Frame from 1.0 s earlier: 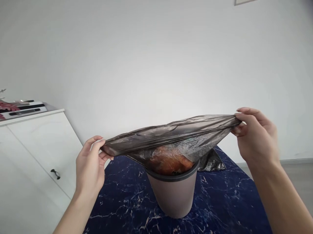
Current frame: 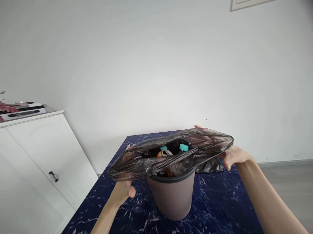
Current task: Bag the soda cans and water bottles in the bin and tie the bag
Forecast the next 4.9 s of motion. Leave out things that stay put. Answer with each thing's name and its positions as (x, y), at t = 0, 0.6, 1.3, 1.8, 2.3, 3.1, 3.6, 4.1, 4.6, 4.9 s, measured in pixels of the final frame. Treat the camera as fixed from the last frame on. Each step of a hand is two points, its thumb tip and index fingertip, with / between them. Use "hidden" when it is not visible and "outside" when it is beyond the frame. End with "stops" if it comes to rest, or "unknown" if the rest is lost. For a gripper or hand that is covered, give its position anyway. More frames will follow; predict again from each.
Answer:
black trash bag filled with cans and bottles: (170, 156) (167, 153) (173, 158) (178, 162) (173, 158) (176, 157) (169, 156) (195, 165) (205, 159) (182, 151)
left hand: (130, 194)/(131, 148) (120, 140)/(130, 138) (166, 146)/(167, 160) (171, 148)/(176, 158) (172, 136)/(173, 143) (193, 148)/(193, 146) (175, 128)/(172, 132) (195, 159)/(202, 167) (196, 160)/(217, 170) (211, 182)/(185, 122)
right hand: (229, 168)/(196, 127) (213, 123)/(209, 136) (196, 129)/(191, 141) (186, 134)/(180, 133) (183, 135)/(180, 136) (181, 165)/(181, 126) (181, 139)/(180, 151) (181, 148)/(191, 156) (176, 170)/(182, 174) (185, 141)/(178, 141)

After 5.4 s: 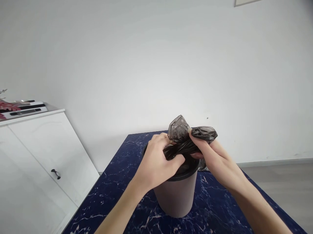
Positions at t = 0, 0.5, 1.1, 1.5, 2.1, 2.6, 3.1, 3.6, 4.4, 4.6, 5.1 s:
black trash bag filled with cans and bottles: (183, 146) (181, 153) (178, 156) (176, 155) (178, 156) (177, 156) (172, 157) (171, 158) (167, 156) (165, 154) (165, 155)
mauve plastic waste bin: (175, 193) (175, 193) (175, 193) (175, 193) (175, 193) (175, 193) (175, 193) (175, 193) (175, 193) (171, 189) (168, 188)
left hand: (179, 156)/(180, 149) (181, 151)/(188, 152) (172, 144)/(172, 149) (170, 133)/(183, 144) (182, 142)/(181, 129) (181, 139)/(178, 139) (168, 138)/(164, 142) (158, 141)/(159, 139) (153, 139)/(155, 140) (151, 137)/(152, 139) (145, 135)/(146, 135)
right hand: (187, 132)/(181, 143) (188, 138)/(200, 160) (196, 142)/(177, 142) (195, 136)/(183, 139) (197, 138)/(185, 141) (199, 138)/(184, 144) (194, 143)/(182, 146) (192, 145)/(183, 149) (193, 148)/(185, 154) (194, 147)/(186, 153) (200, 145)/(192, 150)

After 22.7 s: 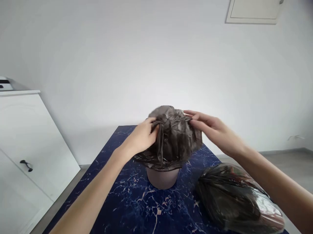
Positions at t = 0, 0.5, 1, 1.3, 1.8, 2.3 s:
empty black trash bag: (169, 138) (163, 151) (158, 142) (157, 133) (161, 131) (162, 136)
left hand: (160, 130)/(163, 128) (159, 146)/(153, 146) (150, 121)/(150, 126) (147, 117)/(148, 118) (147, 120)/(147, 126) (141, 126)/(139, 126)

